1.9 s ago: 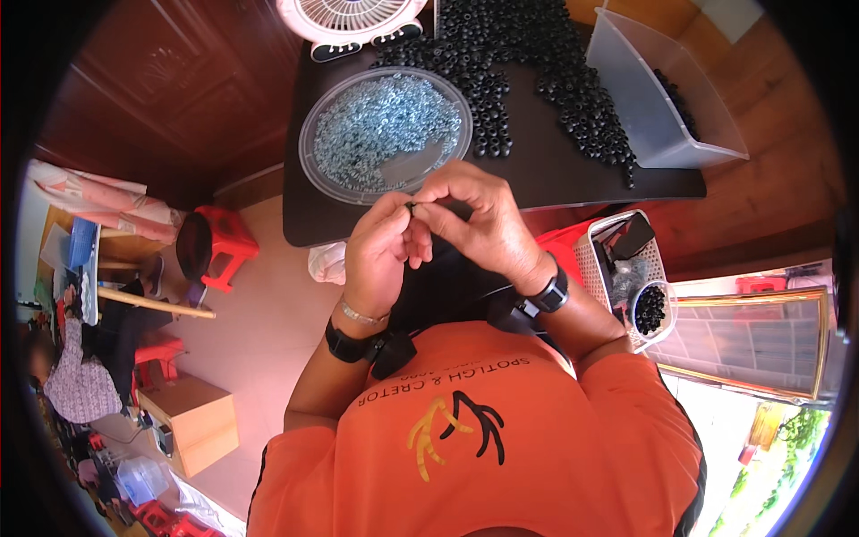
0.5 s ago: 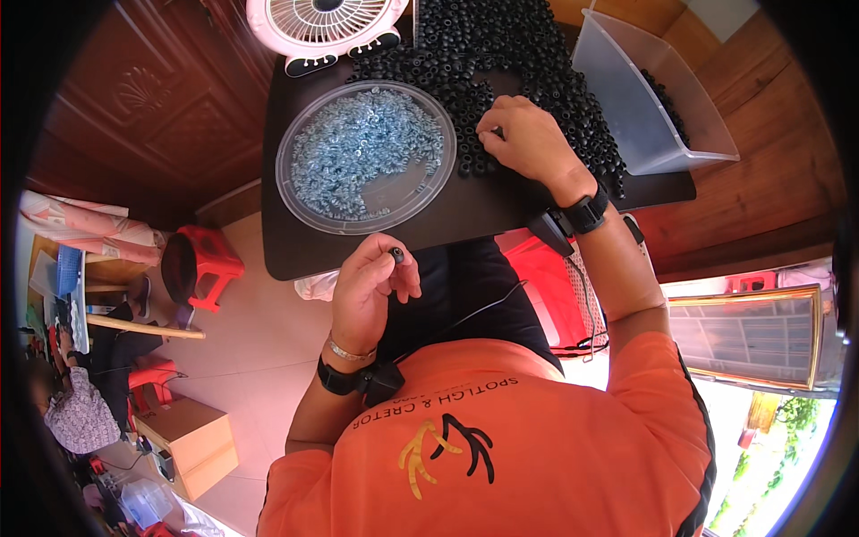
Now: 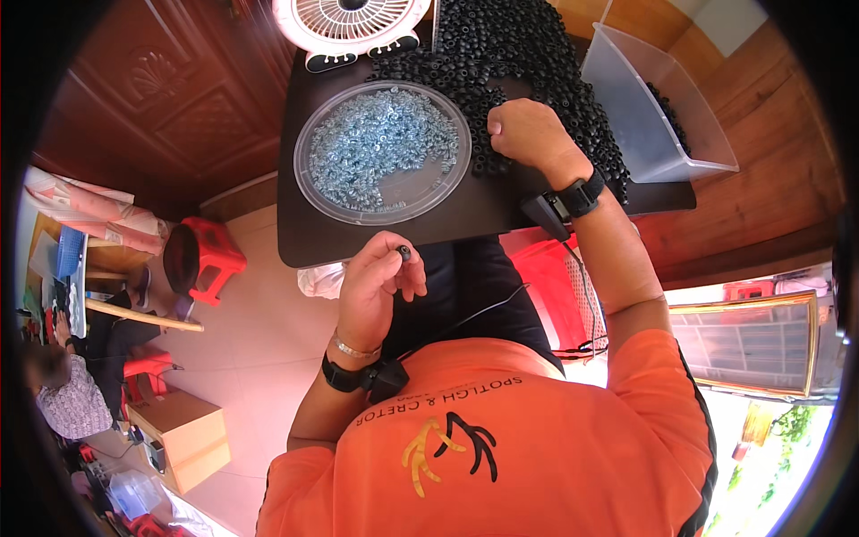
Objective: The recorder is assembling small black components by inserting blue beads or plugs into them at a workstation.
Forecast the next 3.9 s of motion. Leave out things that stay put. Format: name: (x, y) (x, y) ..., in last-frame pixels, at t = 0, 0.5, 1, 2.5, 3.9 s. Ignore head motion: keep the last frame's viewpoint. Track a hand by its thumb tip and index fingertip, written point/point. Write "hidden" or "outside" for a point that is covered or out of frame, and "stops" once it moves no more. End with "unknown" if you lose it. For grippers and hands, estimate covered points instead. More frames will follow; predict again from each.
black barrel-shaped shell: hidden (432, 252) (456, 253) (467, 254) hidden
small black plug: hidden (487, 206) (464, 240) (466, 246) hidden
right hand: (502, 134)/(500, 132) (494, 209)/(486, 198) (474, 241)/(465, 233) (457, 266)/(470, 241) (519, 148)/(513, 133)

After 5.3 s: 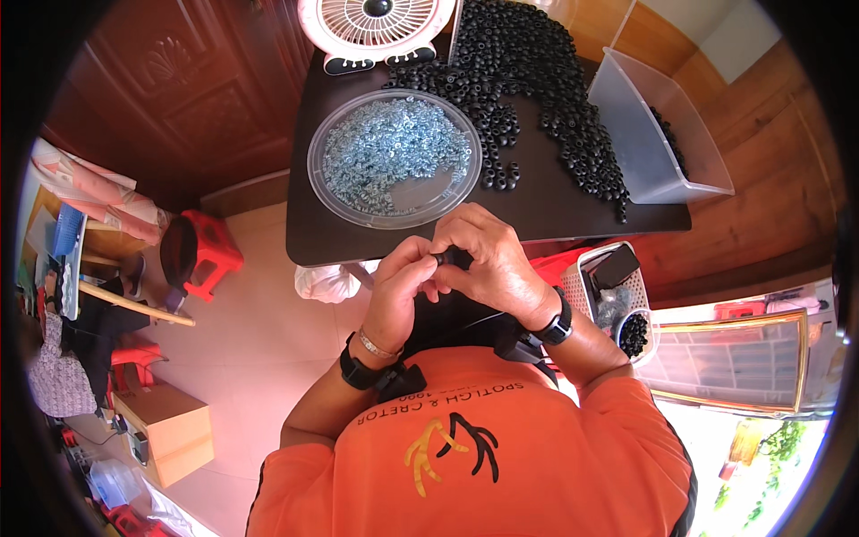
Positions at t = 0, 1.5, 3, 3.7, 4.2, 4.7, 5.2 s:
black barrel-shaped shell: (438, 258) (396, 253) (430, 246) (414, 244) (448, 238) (439, 268) (443, 263)
small black plug: hidden hidden hidden hidden (474, 177) (446, 243) (452, 253)
left hand: (428, 259)/(441, 258) (389, 253)/(399, 256) (422, 240)/(434, 244) (404, 242)/(416, 246) (439, 239)/(450, 240) (430, 266)/(445, 267) (434, 262)/(441, 267)
right hand: (440, 269)/(438, 247) (419, 189)/(420, 183) (450, 239)/(454, 233) (511, 103)/(519, 103) (485, 168)/(476, 164) (460, 245)/(446, 237) (461, 245)/(454, 250)

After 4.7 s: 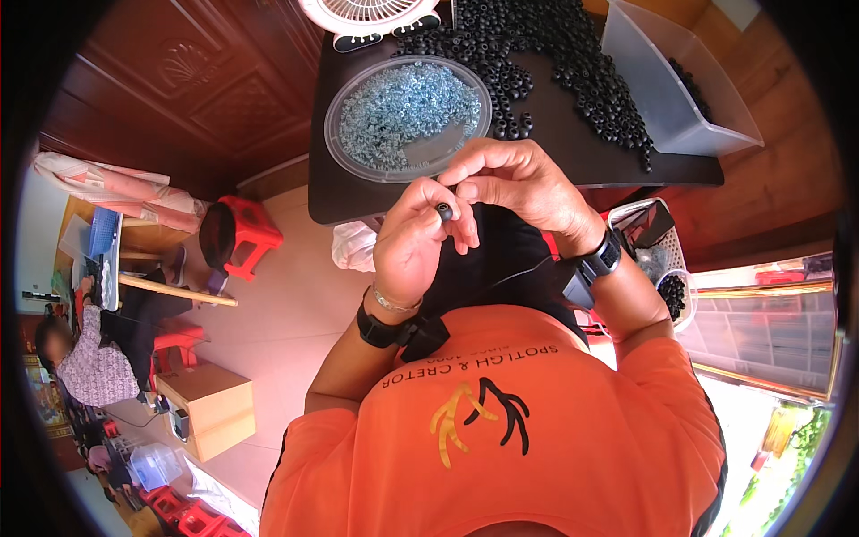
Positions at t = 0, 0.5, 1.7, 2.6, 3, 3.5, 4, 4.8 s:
black barrel-shaped shell: (444, 211) (452, 209) (467, 215) (484, 210) hidden hidden hidden hidden
small black plug: (451, 187) (457, 196) (464, 207) (482, 202) hidden hidden hidden hidden
black barrel-shaped shell: hidden hidden hidden hidden hidden hidden (551, 73) (481, 197)
left hand: (434, 208)/(452, 211) (442, 207)/(452, 214) (460, 211)/(468, 219) (471, 205)/(488, 211) (455, 205)/(472, 200) (453, 211)/(464, 202) (445, 209)/(459, 202) (467, 194)/(483, 195)
right hand: (465, 188)/(450, 180) (465, 187)/(460, 193) (475, 200)/(471, 202) (483, 220)/(484, 194) (572, 127)/(587, 106) (557, 70)/(554, 65) (560, 72)/(554, 66) (483, 209)/(485, 192)

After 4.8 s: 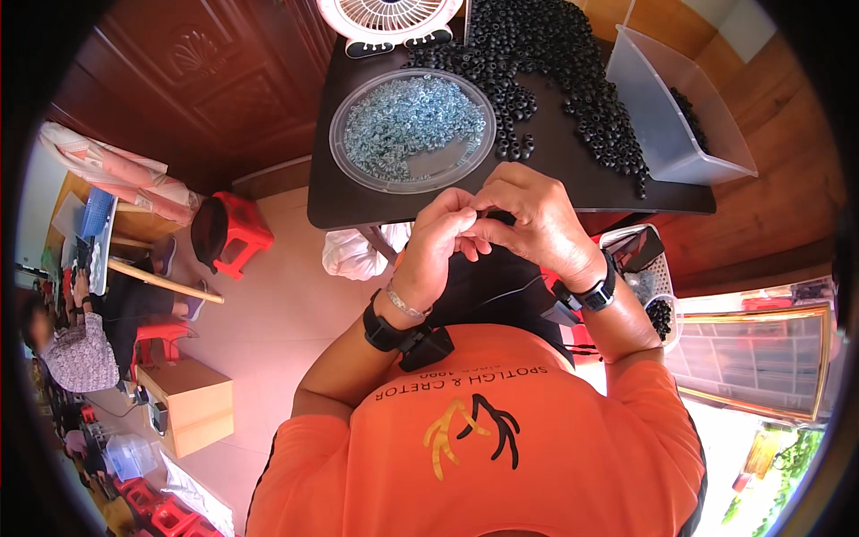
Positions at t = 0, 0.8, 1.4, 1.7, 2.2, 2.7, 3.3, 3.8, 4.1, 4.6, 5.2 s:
black barrel-shaped shell: (479, 213) (418, 212) (423, 213) (434, 214) (426, 193) (436, 211) (465, 215) (463, 218) (481, 232) (438, 150) (419, 125)
small blue insert: hidden hidden hidden hidden (435, 152) (451, 176) (471, 207) (481, 201) hidden hidden hidden
left hand: (466, 209)/(481, 211) (412, 214)/(426, 215) (417, 215)/(429, 215) (428, 216)/(441, 216) (419, 195)/(435, 193) (427, 210)/(447, 206) (455, 215)/(470, 220) (461, 218)/(469, 224) (481, 240)/(480, 231) (435, 148)/(443, 153) (416, 130)/(419, 123)
right hand: (480, 226)/(484, 209) (445, 142)/(445, 137) (442, 141)/(448, 136) (437, 131)/(435, 123) (446, 152)/(433, 140) (456, 209)/(437, 199) (483, 210)/(470, 197) (492, 199)/(483, 193) (487, 203)/(478, 203) (439, 129)/(433, 129) (413, 95)/(428, 114)

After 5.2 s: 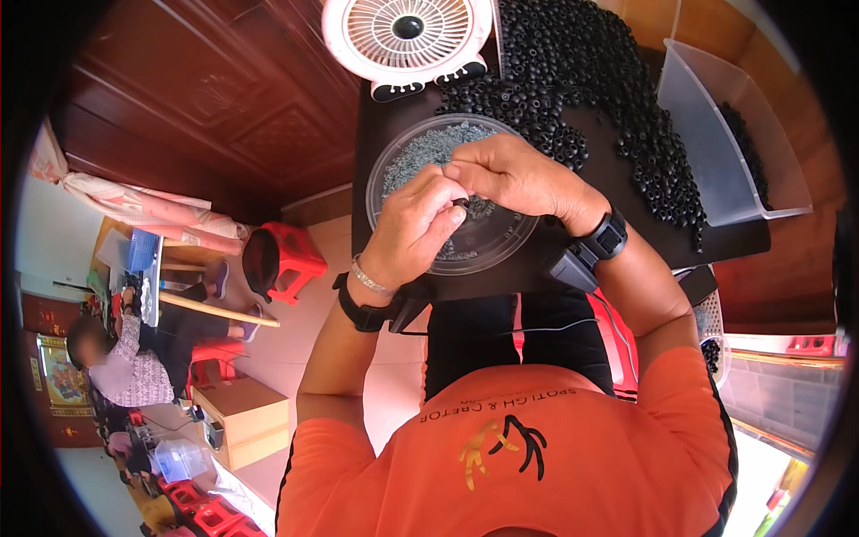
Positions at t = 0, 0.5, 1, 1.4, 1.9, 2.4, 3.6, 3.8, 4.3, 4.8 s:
black barrel-shaped shell: (460, 204) (443, 185) (444, 196) (427, 184) (430, 179) (444, 190) (470, 141) (478, 158) (470, 141) (481, 151)
small black plug: hidden hidden hidden hidden hidden hidden hidden (506, 100) (477, 127) (479, 133)
left hand: (458, 211)/(460, 200) (438, 184)/(452, 187) (436, 190)/(447, 198) (412, 177)/(435, 188) (415, 173)/(435, 183) (439, 184)/(455, 193) (453, 135)/(476, 143) (464, 152)/(487, 162) (457, 137)/(478, 147) (467, 145)/(490, 153)
right hand: (450, 172)/(469, 184) (459, 161)/(466, 170) (452, 175)/(464, 195) (451, 179)/(458, 186) (465, 166)/(467, 158) (465, 193)/(457, 179) (577, 103)/(579, 101) (513, 104)/(506, 96) (486, 133)/(469, 122) (488, 126)/(472, 134)

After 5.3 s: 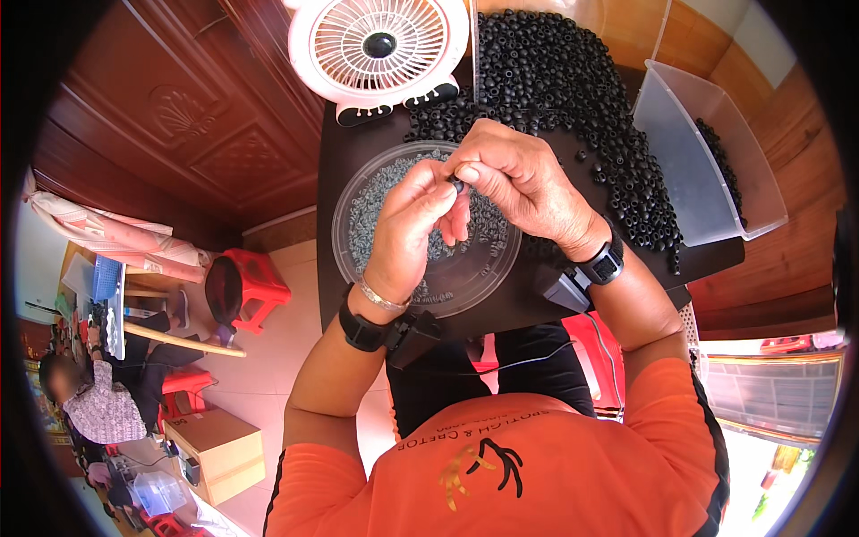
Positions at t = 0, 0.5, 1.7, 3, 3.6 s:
left hand: (443, 181)/(465, 184) (447, 184)/(463, 189) (438, 181)/(454, 189) (436, 178)/(450, 171) (441, 179)/(458, 182)
right hand: (462, 170)/(458, 172) (462, 173)/(457, 170) (455, 200)/(450, 171) (554, 122)/(548, 120) (466, 193)/(455, 170)

